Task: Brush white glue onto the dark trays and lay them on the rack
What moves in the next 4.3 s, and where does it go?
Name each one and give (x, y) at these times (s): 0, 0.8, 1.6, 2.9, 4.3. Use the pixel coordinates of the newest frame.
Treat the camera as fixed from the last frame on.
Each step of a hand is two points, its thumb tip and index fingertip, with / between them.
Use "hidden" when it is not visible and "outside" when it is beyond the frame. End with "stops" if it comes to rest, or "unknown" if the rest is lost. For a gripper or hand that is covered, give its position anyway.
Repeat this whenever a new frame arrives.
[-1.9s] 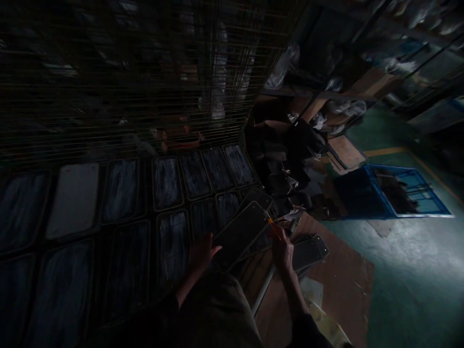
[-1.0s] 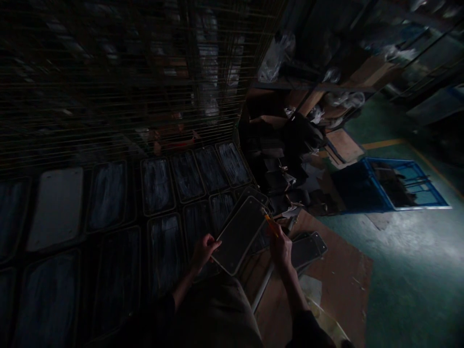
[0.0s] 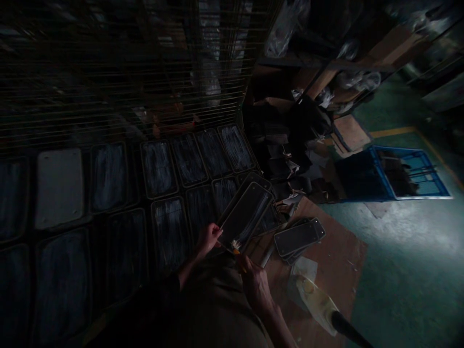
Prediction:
orange-handled glue brush: (239, 256) (235, 234) (264, 203) (260, 219) (241, 257)
right hand: (244, 267)/(236, 261) (240, 246)/(232, 237) (268, 205)/(265, 200) (267, 226)/(261, 219) (247, 272)/(240, 265)

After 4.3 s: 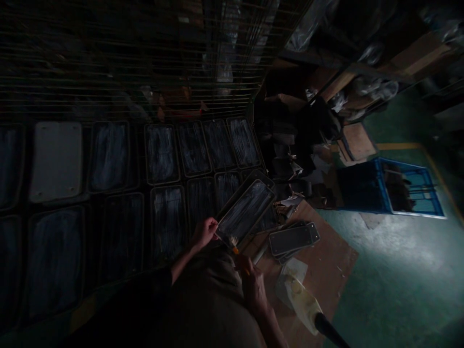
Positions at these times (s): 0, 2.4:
orange-handled glue brush: (238, 253) (266, 233)
left hand: (219, 225)/(218, 227) (231, 234)/(226, 223)
right hand: (243, 269)/(236, 262) (271, 241)/(265, 233)

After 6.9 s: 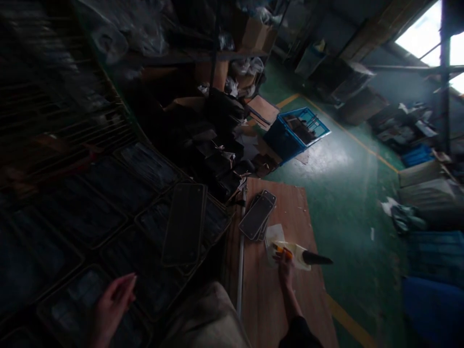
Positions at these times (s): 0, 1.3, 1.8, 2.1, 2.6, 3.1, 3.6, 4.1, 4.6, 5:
orange-handled glue brush: (281, 251) (283, 253) (289, 254) (288, 254) (288, 264) (259, 223) (201, 196) (195, 223) (183, 259) (186, 200)
left hand: (146, 277)/(141, 273) (175, 255)/(160, 252) unknown
right hand: (284, 250)/(282, 249) (282, 257)/(280, 252) (289, 253)/(288, 251) (288, 250)/(288, 251) (293, 260)/(293, 266) (263, 231)/(263, 224) (206, 203)/(198, 199) (204, 230)/(196, 229) (192, 259)/(184, 257) (187, 204)/(184, 200)

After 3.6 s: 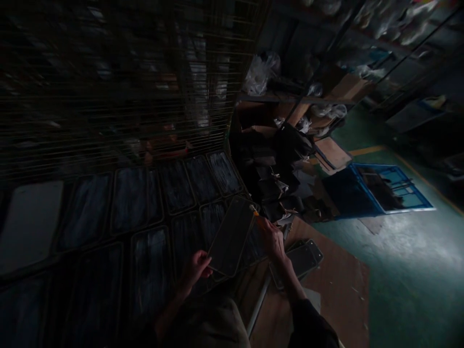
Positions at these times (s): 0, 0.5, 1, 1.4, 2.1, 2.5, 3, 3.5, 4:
orange-handled glue brush: (260, 217) (245, 239) (226, 266) (247, 215) (227, 266) (256, 213) (234, 265) (236, 273) (226, 274)
right hand: (263, 226)/(256, 218) (252, 251)/(244, 245) (234, 271)/(228, 265) (247, 218)/(244, 214) (235, 271)/(229, 266) (257, 217)/(253, 211) (245, 266)/(237, 263) (243, 290)/(235, 285) (231, 279)/(227, 271)

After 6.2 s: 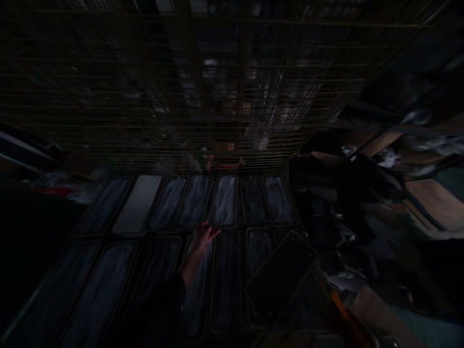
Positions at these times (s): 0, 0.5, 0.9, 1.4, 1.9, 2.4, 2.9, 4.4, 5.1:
orange-handled glue brush: (339, 304) (317, 271) (304, 284) (311, 272) (275, 337) (302, 282) (270, 296) (317, 256) (297, 276)
left hand: (212, 224)/(207, 221) (240, 276)/(236, 272) (247, 289)/(245, 286) (250, 289)/(246, 293) stops
right hand: (329, 316)/(332, 295) (324, 293)/(316, 276) (312, 312)/(301, 291) (318, 297)/(307, 278) outside (306, 291)/(299, 281) (278, 322)/(267, 305) (321, 260)/(317, 255) (305, 296)/(293, 282)

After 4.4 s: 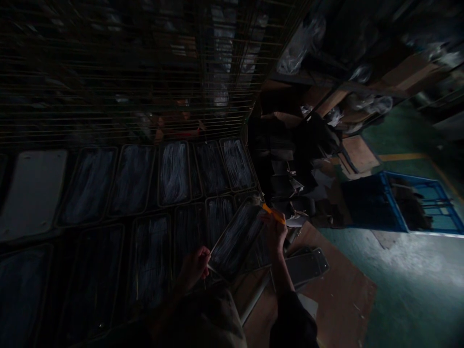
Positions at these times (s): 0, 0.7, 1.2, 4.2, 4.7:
orange-handled glue brush: (270, 212) (253, 232) (242, 270) outside outside
dark rounded rectangular tray: (237, 239) (238, 237) (238, 237) (220, 234) (220, 234)
right hand: (273, 214)/(271, 210) (259, 247)/(250, 237) (252, 279)/(244, 272) outside outside

